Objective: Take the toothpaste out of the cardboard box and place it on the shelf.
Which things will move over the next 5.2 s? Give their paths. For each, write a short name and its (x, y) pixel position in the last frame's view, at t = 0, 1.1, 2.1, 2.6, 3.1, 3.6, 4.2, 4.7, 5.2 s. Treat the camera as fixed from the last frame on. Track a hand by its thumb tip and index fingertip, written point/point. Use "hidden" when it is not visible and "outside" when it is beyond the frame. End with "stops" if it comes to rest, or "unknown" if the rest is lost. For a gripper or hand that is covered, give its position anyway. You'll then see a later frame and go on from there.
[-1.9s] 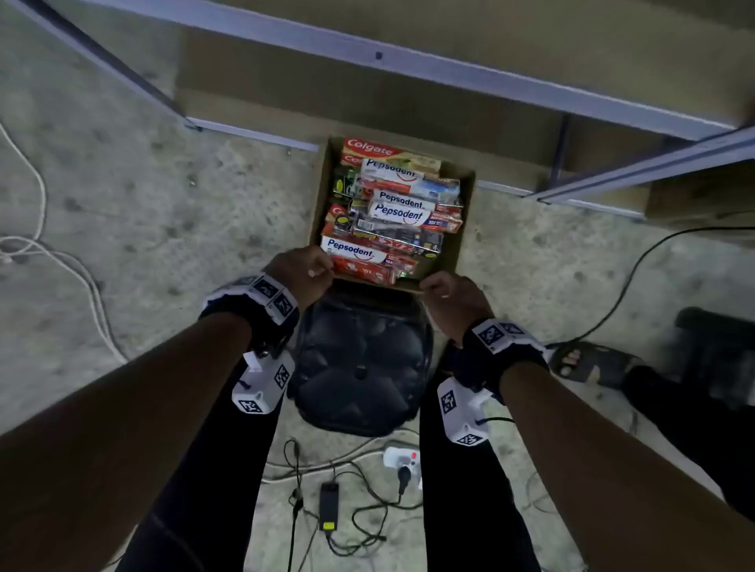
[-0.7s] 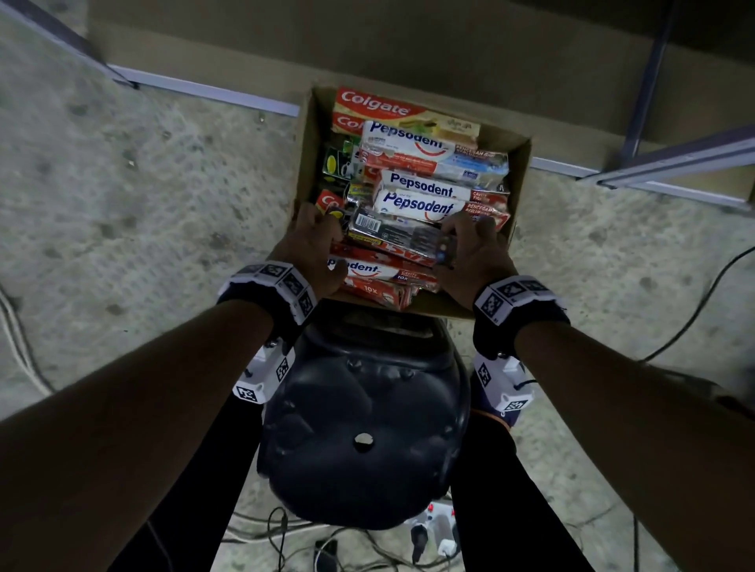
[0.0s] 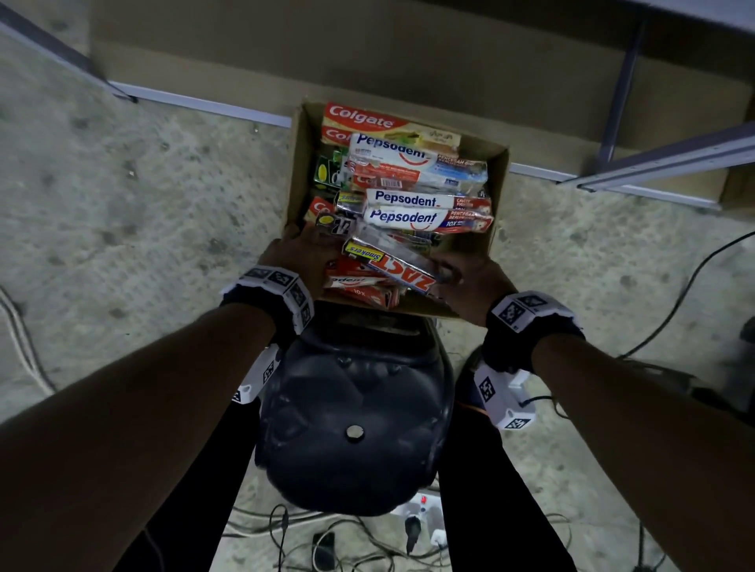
red and white Pepsodent toothpaste box: (357, 275) (350, 250) (350, 250) (350, 274) (341, 382) hidden hidden hidden hidden
dark Zact Smokers toothpaste box: (393, 262) (427, 269) (436, 270) (451, 288) (521, 371) hidden hidden hidden hidden
left hand: (330, 276)/(341, 249) (342, 293)/(341, 280) (349, 271)/(348, 238) (347, 297)/(353, 261) (346, 396)/(339, 318) unknown
right hand: (433, 284)/(430, 253) (414, 299)/(414, 291) (419, 278)/(429, 266) (430, 300)/(440, 280) (482, 391)/(494, 341) unknown

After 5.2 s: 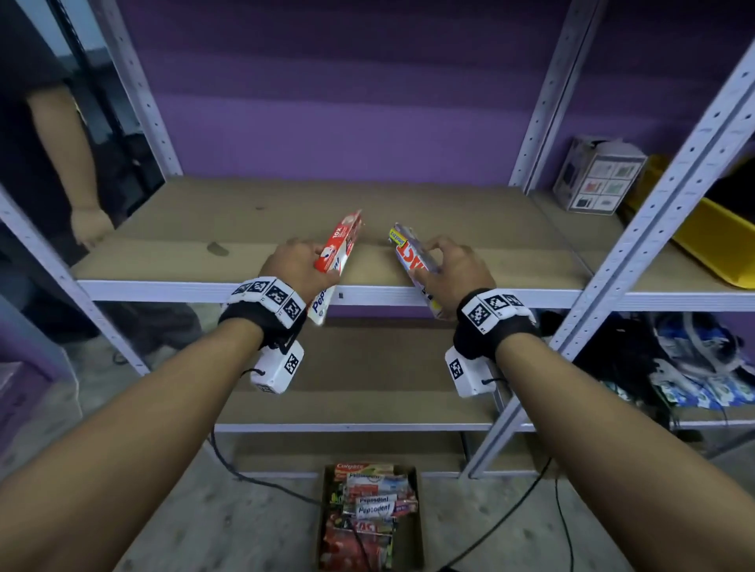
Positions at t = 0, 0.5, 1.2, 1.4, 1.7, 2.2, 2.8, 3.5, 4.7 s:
red and white Pepsodent toothpaste box: (335, 264) (341, 245) (340, 253) (340, 251) (342, 244) (346, 238) (337, 248) hidden hidden
dark Zact Smokers toothpaste box: (414, 264) (398, 247) (403, 252) (402, 251) (402, 247) (401, 244) (404, 250) hidden hidden
left hand: (335, 274)/(332, 262) (341, 254)/(340, 236) (334, 285)/(338, 249) (334, 278)/(338, 246) (336, 270)/(334, 241) (343, 284)/(344, 264) (349, 398)/(348, 390) (334, 507)/(333, 510) (347, 528)/(343, 514)
right hand: (413, 270)/(423, 252) (400, 264)/(410, 239) (415, 287)/(411, 261) (415, 279)/(409, 255) (413, 273)/(405, 251) (421, 285)/(415, 273) (414, 408)/(411, 399) (395, 509)/(394, 513) (391, 516)/(390, 493)

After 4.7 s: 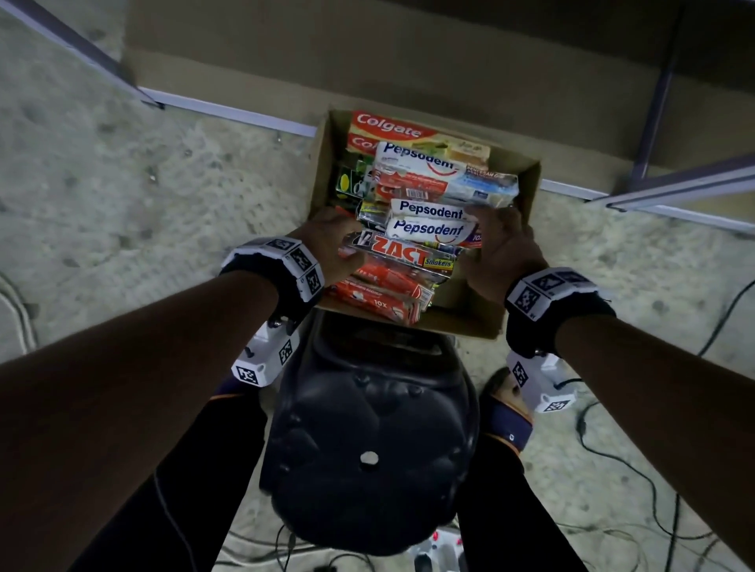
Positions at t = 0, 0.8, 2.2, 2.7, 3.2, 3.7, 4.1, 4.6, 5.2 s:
dark Zact Smokers toothpaste box: (401, 251) (406, 279) (366, 255) (371, 258) (372, 257) (387, 283) (389, 327) hidden hidden
white and red Pepsodent toothpaste box: (434, 224) (435, 238) (456, 276) (455, 276) (450, 276) (477, 286) (591, 328) hidden hidden
left hand: (364, 254)/(359, 225) (375, 278)/(355, 256) (361, 280)/(358, 287) (375, 289)/(362, 269) (385, 280)/(368, 260) (395, 319)/(378, 283) (390, 402)/(369, 308) unknown
right hand: (462, 254)/(471, 209) (459, 251)/(469, 214) (439, 282)/(454, 278) (450, 288)/(451, 276) (445, 298)/(447, 285) (463, 312)/(462, 298) (570, 395)/(549, 341) unknown

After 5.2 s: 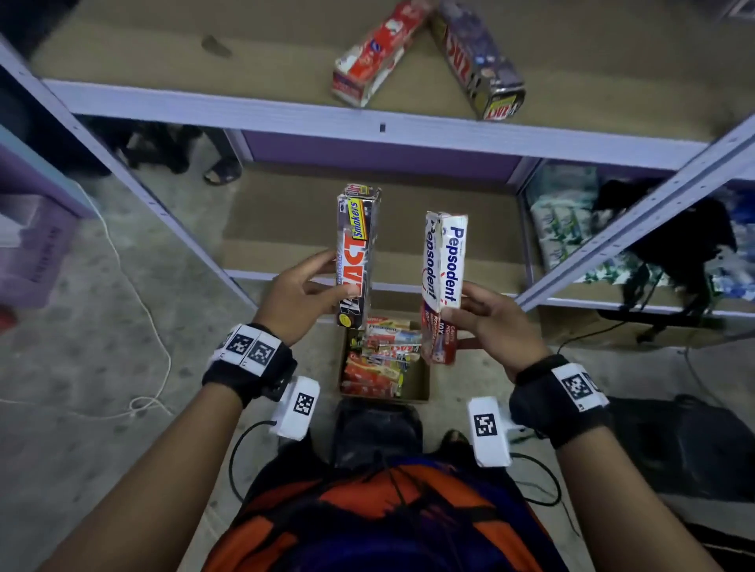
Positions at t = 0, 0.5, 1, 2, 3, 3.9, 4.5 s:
dark Zact Smokers toothpaste box: (356, 256) (325, 86) (304, 67) (318, 51) (325, 26) (321, 32) hidden
white and red Pepsodent toothpaste box: (442, 285) (450, 148) (438, 107) (429, 59) (425, 41) (427, 42) hidden
left hand: (356, 287)/(347, 249) (324, 111)/(311, 86) (307, 70)/(295, 40) (291, 102)/(307, 43) (300, 74)/(319, 42) (374, 222)/(371, 213) (364, 339)/(362, 341)
right hand: (442, 311)/(439, 284) (450, 164)/(445, 149) (440, 82)/(450, 78) (409, 121)/(427, 70) (425, 83)/(427, 55) (450, 231)/(448, 227) (428, 346)/(425, 353)

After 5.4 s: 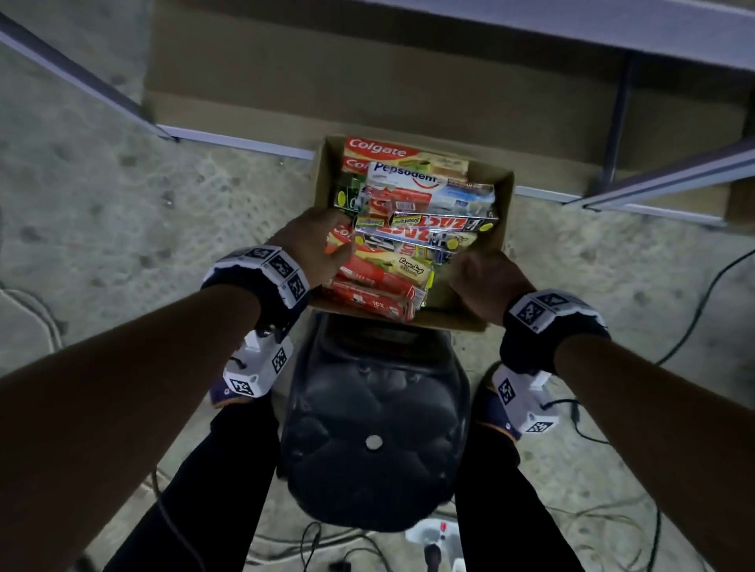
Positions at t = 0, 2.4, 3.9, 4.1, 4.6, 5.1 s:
large white, red and blue Pepsodent box: (428, 190) (354, 284) (369, 267) (366, 276) (344, 334) hidden
dark Zact Smokers toothpaste box: (415, 238) (430, 295) (431, 292) (434, 291) (470, 329) outside
left hand: (353, 245)/(348, 223) (331, 316)/(329, 312) (388, 278)/(359, 265) (381, 288)/(351, 267) (362, 352)/(336, 305) (364, 546)/(294, 389)
right hand: (450, 273)/(450, 267) (426, 308)/(428, 324) (416, 280)/(431, 300) (419, 283)/(433, 299) (439, 337)/(451, 329) (644, 566)/(620, 448)

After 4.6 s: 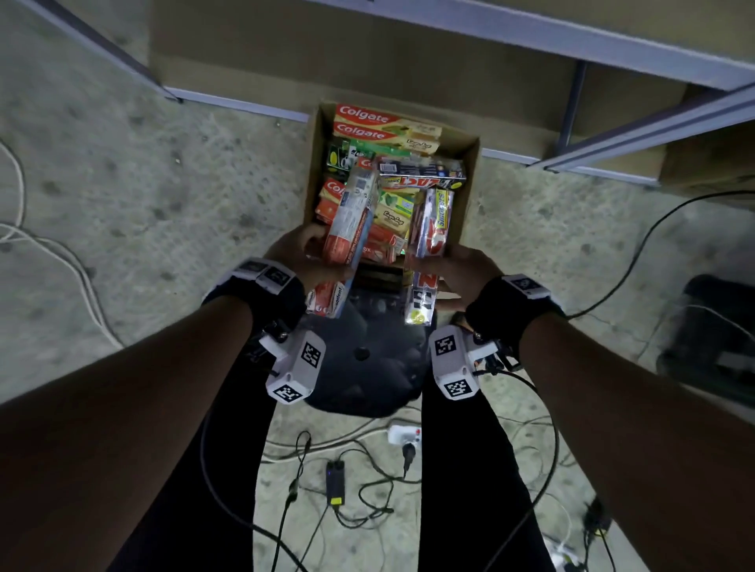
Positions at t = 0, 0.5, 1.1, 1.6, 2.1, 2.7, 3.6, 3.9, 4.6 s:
dark Zact Smokers toothpaste box: (428, 256) (494, 278) hidden hidden hidden hidden hidden hidden hidden
left hand: (353, 275)/(333, 243) (355, 319)/(321, 257) unknown
right hand: (407, 262)/(417, 259) (462, 310)/(469, 280) unknown

